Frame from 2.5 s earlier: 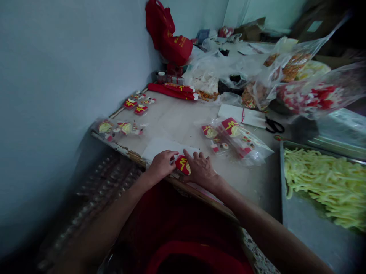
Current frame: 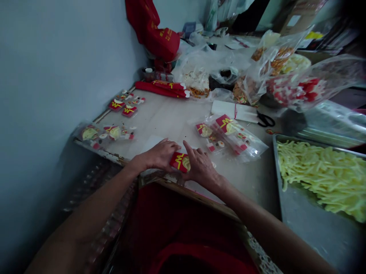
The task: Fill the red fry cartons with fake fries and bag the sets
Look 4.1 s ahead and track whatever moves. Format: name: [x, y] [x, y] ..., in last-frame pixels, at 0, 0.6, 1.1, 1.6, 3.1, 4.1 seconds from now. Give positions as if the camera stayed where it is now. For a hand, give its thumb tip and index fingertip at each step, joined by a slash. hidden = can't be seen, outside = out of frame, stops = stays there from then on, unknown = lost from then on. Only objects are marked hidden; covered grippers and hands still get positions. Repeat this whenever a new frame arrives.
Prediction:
red fry carton toy set in clear tray: [185, 164] [187, 164] [184, 161] [181, 160] [180, 110] [180, 110]
clear plastic sleeve bag: [166, 167] [174, 167] [175, 164] [176, 161] [181, 111] [181, 111]
left hand: [174, 173]/[183, 153] [177, 167]/[176, 154] [174, 158]/[176, 156] [192, 161]/[193, 162] [177, 148]/[176, 148] [152, 135]/[156, 136]
right hand: [182, 175]/[185, 142] [197, 183]/[205, 156] [198, 184]/[204, 166] [195, 182]/[203, 154] [170, 94]/[167, 93] [142, 108]/[127, 96]

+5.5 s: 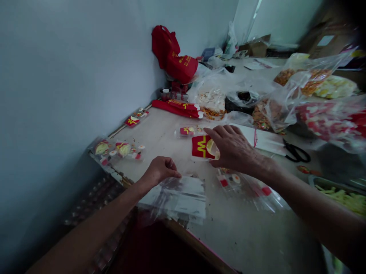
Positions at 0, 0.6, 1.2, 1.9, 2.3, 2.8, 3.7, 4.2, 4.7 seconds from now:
red fry carton toy set in clear tray: [210, 148] [207, 155] [201, 179] [187, 198] [194, 209] [190, 199] [188, 198] [183, 189] [187, 194]
clear plastic sleeve bag: [164, 198] [158, 203] [161, 199] [150, 203] [169, 203] [167, 195] [172, 197] [178, 189] [182, 194]
left hand: [182, 177]/[176, 171] [181, 181]/[176, 171] [172, 189]/[173, 177] [167, 193]/[171, 190] [189, 199]/[204, 178] [179, 203]/[181, 189] [187, 193]/[188, 195] [178, 188]/[178, 187] [181, 192]/[182, 190]
right hand: [210, 159]/[204, 131] [208, 165]/[198, 139] [205, 190]/[189, 164] [187, 210]/[177, 181] [187, 227]/[190, 189] [184, 215]/[192, 189] [186, 223]/[195, 186] [210, 212]/[215, 194] [207, 213]/[203, 208]

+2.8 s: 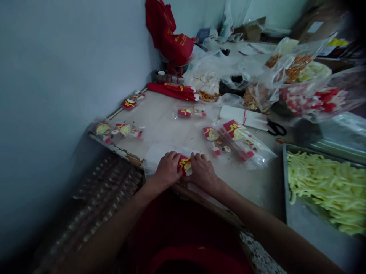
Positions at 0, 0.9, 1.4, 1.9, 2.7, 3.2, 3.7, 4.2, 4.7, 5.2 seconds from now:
red fry carton toy set in clear tray: [189, 167] [187, 165] [182, 160] [186, 161] [173, 126] stops
red fry carton toy set in clear tray: [132, 101] [132, 101] [132, 101] [132, 101] [132, 101] [132, 101] [138, 104] [166, 90] [236, 131] [234, 143]
clear plastic sleeve bag: [169, 167] [173, 166] [178, 161] [182, 162] [174, 127] stops
clear plastic sleeve bag: hidden hidden hidden hidden hidden [188, 161] [181, 157] [173, 153] [185, 172] [183, 171]
left hand: [180, 169]/[181, 158] [187, 159]/[187, 161] [179, 155]/[179, 155] [182, 157]/[183, 156] [188, 157]/[188, 146] [189, 153]/[185, 150] unknown
right hand: [184, 178]/[190, 158] [187, 181]/[194, 153] [207, 167]/[210, 158] [204, 168]/[200, 168] [195, 129]/[196, 124] [152, 107]/[143, 102] [140, 108]/[132, 104] [165, 103]/[161, 85] [233, 146]/[227, 118] [232, 153]/[227, 125]

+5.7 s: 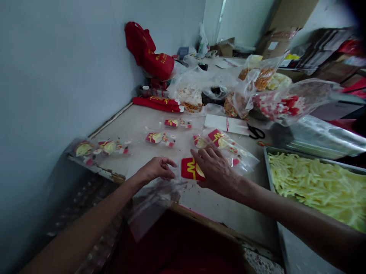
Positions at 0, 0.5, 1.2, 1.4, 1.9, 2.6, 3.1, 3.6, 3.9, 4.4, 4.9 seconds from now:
red fry carton toy set in clear tray: [200, 170] [191, 191] [185, 192] [183, 190] [181, 186] [183, 185] [183, 186] [185, 182] [185, 179] [188, 180] [188, 179]
clear plastic sleeve bag: [154, 204] [147, 208] [160, 191] [161, 188] [154, 189] [153, 188] [151, 188] [152, 186] [155, 185] [167, 182] [173, 181]
left hand: [176, 177]/[175, 168] [165, 184]/[168, 175] [175, 182]/[182, 176] [177, 175]/[188, 166] [167, 178]/[168, 172] [165, 188]/[166, 183] [164, 187]/[165, 186] [170, 186]/[170, 186] [176, 187]/[176, 187] [176, 177]/[181, 168] [175, 172]/[177, 171]
right hand: [200, 179]/[191, 152] [195, 201]/[181, 175] [180, 203]/[182, 174] [179, 199]/[179, 170] [178, 199]/[178, 171] [179, 197]/[179, 170] [179, 198]/[181, 170] [178, 189]/[185, 166] [180, 184]/[185, 164] [196, 201]/[205, 180] [197, 201]/[203, 184]

